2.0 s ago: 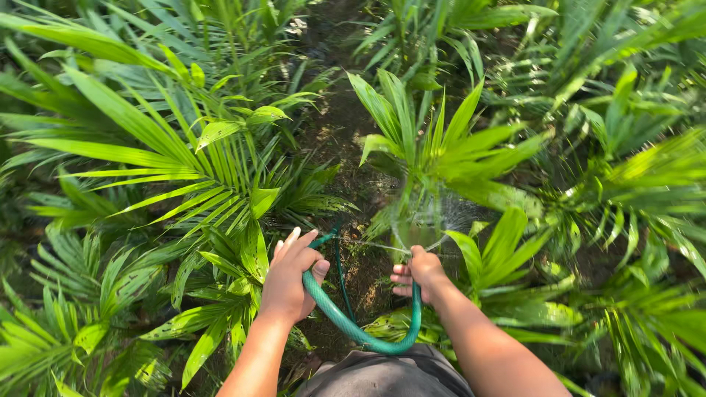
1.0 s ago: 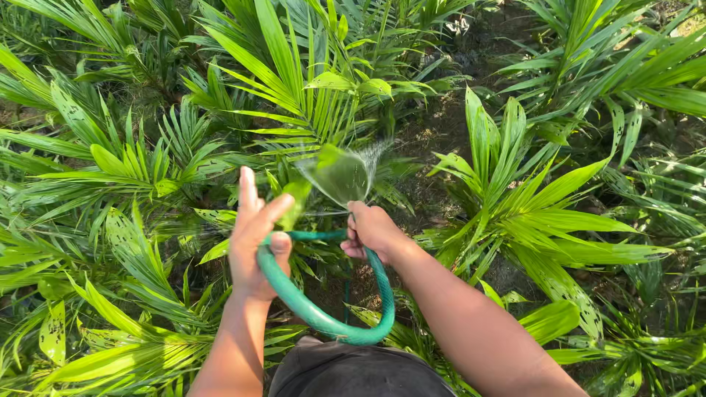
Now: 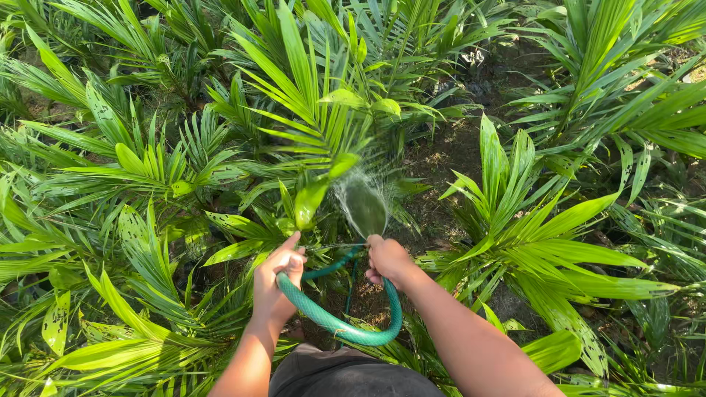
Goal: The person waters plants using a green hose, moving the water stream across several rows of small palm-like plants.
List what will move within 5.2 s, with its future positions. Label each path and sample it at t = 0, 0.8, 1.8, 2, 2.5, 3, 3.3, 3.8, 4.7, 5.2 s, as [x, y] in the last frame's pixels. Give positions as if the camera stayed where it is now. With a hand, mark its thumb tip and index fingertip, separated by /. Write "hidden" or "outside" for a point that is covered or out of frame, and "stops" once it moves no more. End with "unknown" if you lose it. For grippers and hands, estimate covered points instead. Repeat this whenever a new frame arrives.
green garden hose: [347, 332] [275, 325] [216, 260] [216, 261] [172, 251] [200, 245] [231, 239] [258, 247] [220, 226] [207, 181]
left hand: [300, 255]/[306, 257] [184, 257]/[190, 238] [134, 196]/[140, 182] [155, 202]/[165, 189] [104, 182]/[57, 154] [129, 200]/[120, 187] [156, 197]/[95, 180] [209, 189]/[212, 178] [141, 160]/[112, 141] [112, 142]/[91, 121]
right hand: [370, 238]/[370, 256] [287, 206]/[290, 228] [237, 182]/[239, 199] [243, 186]/[244, 202] [205, 152]/[212, 174] [184, 134]/[204, 162] [205, 136]/[224, 160] [256, 154]/[269, 175] [234, 127]/[243, 153] [195, 90]/[205, 111]

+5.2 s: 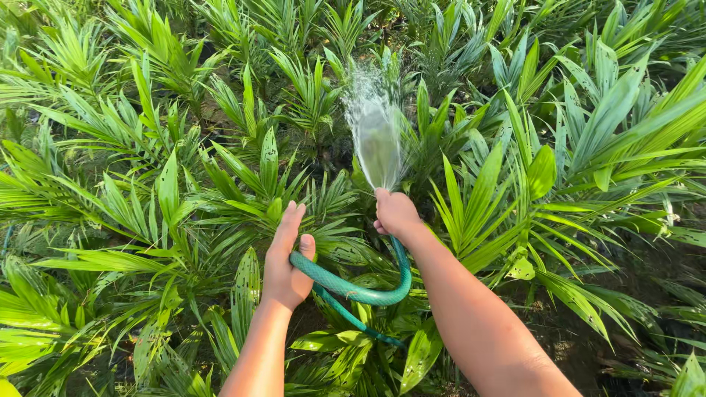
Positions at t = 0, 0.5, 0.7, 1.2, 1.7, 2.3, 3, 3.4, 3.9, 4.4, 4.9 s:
green garden hose: [362, 294] [371, 300] [363, 296] [351, 309] [338, 293] [334, 296] [339, 290] [346, 287] [347, 289] [367, 319] [373, 323]
left hand: [311, 236]/[301, 207] [333, 247]/[336, 227] [321, 232]/[307, 197] [317, 242]/[319, 218] [309, 225]/[311, 198] [305, 221]/[309, 200] [299, 222]/[303, 202] [302, 227]/[306, 206] [302, 231]/[306, 210] [336, 260]/[341, 239] [341, 264]/[349, 243]
right hand: [379, 190]/[378, 212] [381, 209]/[384, 230] [384, 187]/[385, 213] [375, 222]/[380, 227] [362, 214]/[364, 235] [361, 210]/[366, 222] [366, 194]/[372, 216] [376, 208]/[381, 211] [377, 213]/[381, 217] [405, 256]/[401, 269] [415, 248]/[413, 272]

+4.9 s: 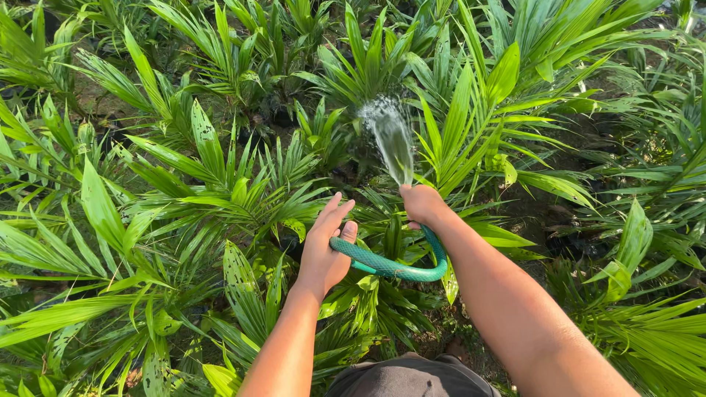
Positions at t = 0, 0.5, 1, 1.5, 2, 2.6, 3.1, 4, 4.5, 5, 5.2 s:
green garden hose: [395, 269] [398, 268] [400, 266] [400, 269] [411, 288] [532, 340] [594, 355] [636, 349] [622, 347] [608, 342] [606, 346]
left hand: [353, 225]/[353, 202] [352, 229]/[350, 208] [354, 226]/[354, 204] [355, 229]/[354, 207] [379, 237]/[377, 215] [523, 279]/[514, 251] [605, 303]/[595, 275] [650, 291]/[635, 264] [625, 268]/[610, 240] [586, 257]/[567, 231] [575, 251]/[574, 224]
right hand: [405, 187]/[410, 209] [405, 196]/[408, 213] [412, 181]/[415, 197] [410, 199]/[409, 209] [412, 212]/[419, 219] [518, 246]/[518, 271] [565, 267]/[562, 289] [586, 255]/[591, 285] [596, 236]/[588, 260] [603, 228]/[590, 249] [597, 232]/[587, 254]

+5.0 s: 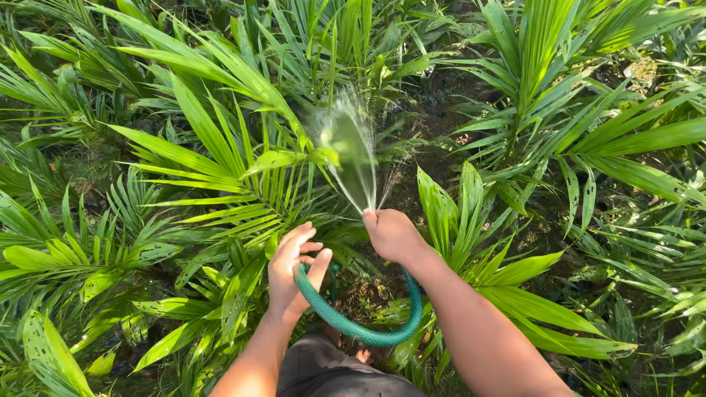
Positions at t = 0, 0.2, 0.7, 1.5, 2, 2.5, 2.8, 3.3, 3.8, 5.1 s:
green garden hose: [364, 336] [362, 341] [370, 348] [368, 341] [367, 341] [366, 335] [345, 326] [314, 300] [317, 321] [382, 343]
left hand: [328, 255]/[313, 231] [314, 252]/[307, 224] [335, 277]/[332, 250] [340, 278]/[339, 256] [336, 279]/[336, 257] [338, 271]/[341, 249] [331, 241]/[336, 223] [341, 207]/[348, 199] [349, 236]/[359, 230] [427, 272]/[444, 267]
right hand: [368, 213]/[374, 234] [369, 217]/[377, 239] [384, 269]/[388, 273] [380, 264]/[387, 274] [382, 259]/[390, 272] [382, 266]/[384, 270] [403, 257]/[397, 274] [410, 281]/[395, 290] [411, 313]/[398, 322] outside

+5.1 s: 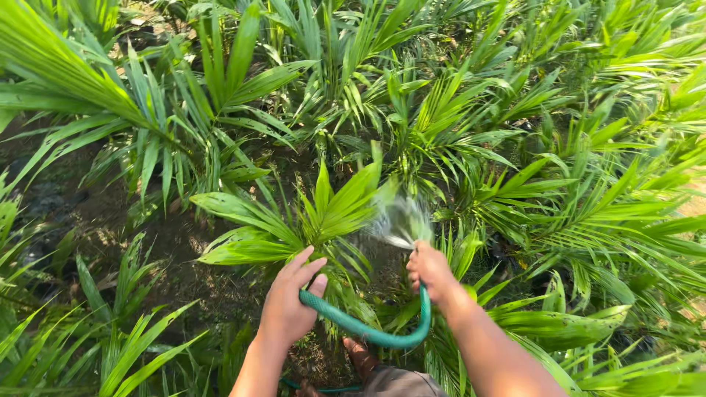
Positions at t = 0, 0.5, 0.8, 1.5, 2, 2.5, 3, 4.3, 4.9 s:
green garden hose: [375, 335] [383, 314] [391, 285] [396, 258] [369, 259] [285, 244] [230, 246] [314, 205] [326, 198]
left hand: [324, 279]/[321, 260] [335, 266]/[335, 245] [348, 244]/[345, 228] [355, 211]/[349, 189] [317, 215]/[309, 194] [216, 201]/[217, 179] [160, 188]/[166, 175] [258, 145]/[249, 115] [295, 133]/[284, 111]
right hand: [417, 243]/[415, 258] [427, 224]/[426, 239] [430, 202]/[428, 215] [425, 190]/[423, 200] [405, 180]/[403, 191] [338, 162]/[336, 175] [311, 154]/[306, 169] [346, 102]/[346, 118] [349, 150]/[349, 161]

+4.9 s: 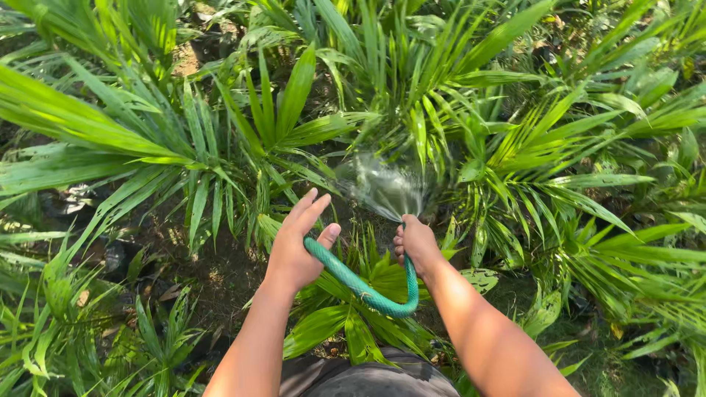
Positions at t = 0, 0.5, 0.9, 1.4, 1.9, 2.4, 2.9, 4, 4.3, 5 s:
green garden hose: [370, 296] [368, 297] [364, 303] [365, 303] [367, 297] [367, 296] [367, 312] [342, 359] [334, 364] [288, 364]
left hand: [337, 228]/[326, 197] [345, 224]/[340, 198] [338, 232]/[330, 207] [334, 239]/[327, 216] [334, 236]/[327, 213] [334, 235]/[326, 212] [311, 255]/[303, 232] [253, 326]/[248, 307] [237, 319]/[237, 307] [195, 332]/[185, 319]
right hand: [404, 216]/[403, 231] [407, 208]/[404, 227] [402, 213]/[400, 231] [406, 217]/[404, 233] [408, 210]/[405, 225] [410, 206]/[406, 222] [417, 175]/[412, 195] [314, 249]/[323, 265] [301, 236]/[310, 255] [286, 249]/[293, 264]

